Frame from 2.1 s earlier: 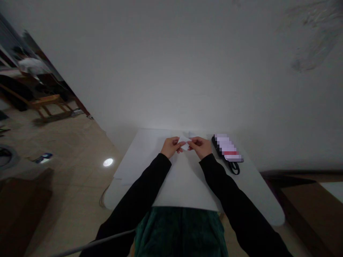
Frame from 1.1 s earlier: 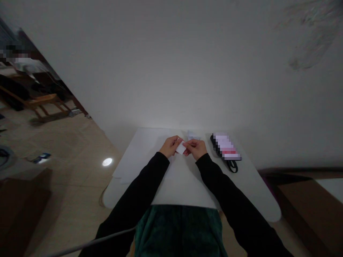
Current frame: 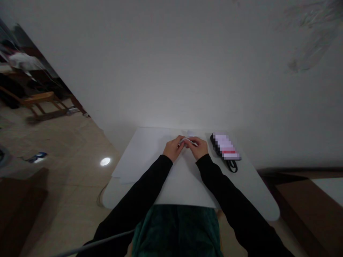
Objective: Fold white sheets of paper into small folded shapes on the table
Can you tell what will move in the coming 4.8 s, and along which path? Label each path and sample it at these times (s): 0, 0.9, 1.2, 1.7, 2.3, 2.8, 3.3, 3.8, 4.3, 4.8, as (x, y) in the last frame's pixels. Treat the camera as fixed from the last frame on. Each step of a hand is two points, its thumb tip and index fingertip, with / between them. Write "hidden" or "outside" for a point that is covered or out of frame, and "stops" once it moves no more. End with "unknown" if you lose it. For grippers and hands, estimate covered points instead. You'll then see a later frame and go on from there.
left hand: (185, 143)/(187, 140) (186, 147)/(188, 144) (185, 147)/(187, 145) (185, 150)/(187, 144) (188, 146)/(187, 143) (183, 145)/(184, 143) (177, 146)/(179, 145) (178, 148)/(177, 146) (183, 150)/(178, 142) (182, 146)/(185, 138)
right hand: (185, 140)/(186, 140) (186, 142)/(185, 141) (187, 143)/(185, 142) (188, 144)/(188, 144) (190, 143)/(189, 143) (188, 146)/(186, 144) (189, 147)/(190, 148) (190, 146)/(190, 147) (187, 147)/(184, 144) (183, 145)/(180, 144)

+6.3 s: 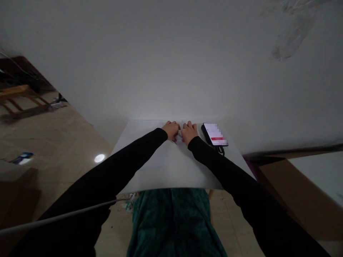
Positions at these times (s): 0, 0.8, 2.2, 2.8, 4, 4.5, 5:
small folded white paper shape: (179, 136) (178, 138) (178, 140) (175, 136) (174, 125) stops
white sheet of paper: (144, 136) (144, 136) (144, 136) (144, 136) (144, 136) (145, 143) (153, 138)
left hand: (176, 141)/(174, 139) (173, 140)/(173, 138) (165, 133)/(164, 128) (137, 136)/(123, 135) (134, 140)/(124, 136) (136, 140)/(127, 141) unknown
right hand: (182, 135)/(181, 133) (183, 135)/(182, 136) (191, 139)/(186, 135) (185, 137)/(184, 138) (163, 144)/(162, 139) (161, 137)/(165, 129) (169, 134)/(168, 132)

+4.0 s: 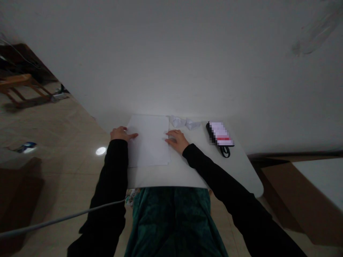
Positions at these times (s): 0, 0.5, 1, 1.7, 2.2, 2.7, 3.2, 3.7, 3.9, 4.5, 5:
white sheet of paper: (150, 139) (149, 139) (157, 134) (170, 130) (170, 128) (177, 132) (190, 122) (194, 118) stops
right hand: (166, 140)/(166, 135) (164, 133)/(169, 126) (173, 131)/(172, 129) (192, 124)/(191, 121) (190, 137)/(189, 130) (198, 122)/(199, 125) (202, 108)/(205, 100) (192, 122)/(196, 119) (192, 123)/(196, 120) (190, 125)/(195, 121) (190, 126)/(194, 122)

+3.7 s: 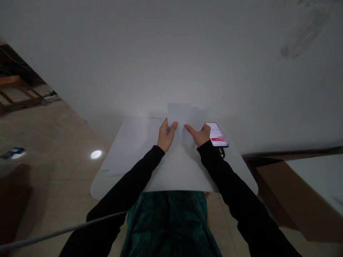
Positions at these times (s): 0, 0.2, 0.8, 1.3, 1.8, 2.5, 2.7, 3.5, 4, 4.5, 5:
white sheet of paper: (185, 122) (186, 122) (185, 122) (186, 120) (185, 121) (183, 121) (184, 120) (176, 119) (180, 124) (183, 126) (182, 128)
left hand: (177, 123)/(177, 118) (175, 122)/(174, 118) (177, 124)/(174, 118) (176, 123)/(175, 116) (177, 125)/(175, 118) (176, 127)/(174, 122) (176, 128)/(173, 123) (170, 124)/(169, 123) (171, 128)/(171, 126) (173, 130)/(173, 128) (173, 130)/(172, 129)
right hand: (186, 125)/(190, 122) (186, 126)/(190, 122) (184, 128)/(189, 123) (184, 129)/(188, 125) (183, 130)/(187, 126) (181, 131)/(185, 128) (181, 132)/(185, 128) (185, 128)/(185, 126) (193, 123)/(197, 119) (198, 122)/(203, 120) (201, 120)/(205, 121)

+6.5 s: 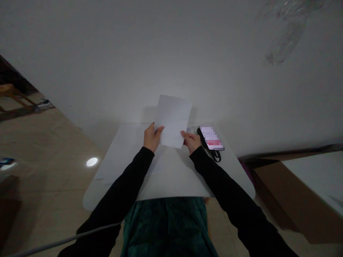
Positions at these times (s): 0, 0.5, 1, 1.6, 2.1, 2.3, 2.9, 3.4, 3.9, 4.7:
white sheet of paper: (173, 121) (168, 117) (163, 112) (161, 122) (160, 130) (160, 130) (157, 128) (158, 127) (165, 125) (166, 125)
left hand: (163, 127)/(162, 124) (161, 124)/(158, 121) (156, 123)/(154, 120) (168, 131)/(160, 123) (167, 132)/(172, 130) (166, 133)/(170, 131) (160, 129)/(166, 128) (159, 130)/(164, 128) (162, 129)/(165, 125) (152, 128)/(158, 126)
right hand: (181, 131)/(181, 136) (183, 132)/(180, 136) (182, 131)/(179, 134) (183, 132)/(180, 127) (177, 133)/(172, 131) (172, 133)/(169, 133) (183, 128)/(182, 129) (167, 130)/(163, 129) (169, 127)/(165, 125) (187, 124)/(182, 125)

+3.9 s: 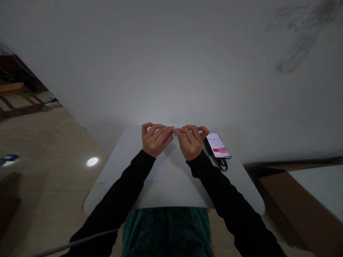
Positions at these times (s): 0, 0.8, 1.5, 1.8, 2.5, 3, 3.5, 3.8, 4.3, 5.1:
white sheet of paper: (173, 130) (174, 129) (175, 126) (172, 127) (172, 124) (170, 125) (165, 136) (170, 130) (170, 140) (165, 133)
left hand: (169, 133)/(173, 130) (159, 132)/(165, 131) (159, 136)/(159, 133) (158, 134)/(157, 138) (160, 137)/(156, 139) (158, 136)/(159, 133) (170, 143)/(166, 139) (170, 144)/(167, 138) (155, 138)/(162, 138) (161, 135)/(156, 127)
right hand: (177, 132)/(173, 130) (195, 129)/(191, 130) (200, 130)/(200, 129) (196, 132)/(196, 131) (198, 132)/(199, 131) (198, 132)/(197, 131) (178, 141)/(182, 132) (165, 148)/(172, 134) (188, 137)/(184, 136) (179, 136)/(180, 135)

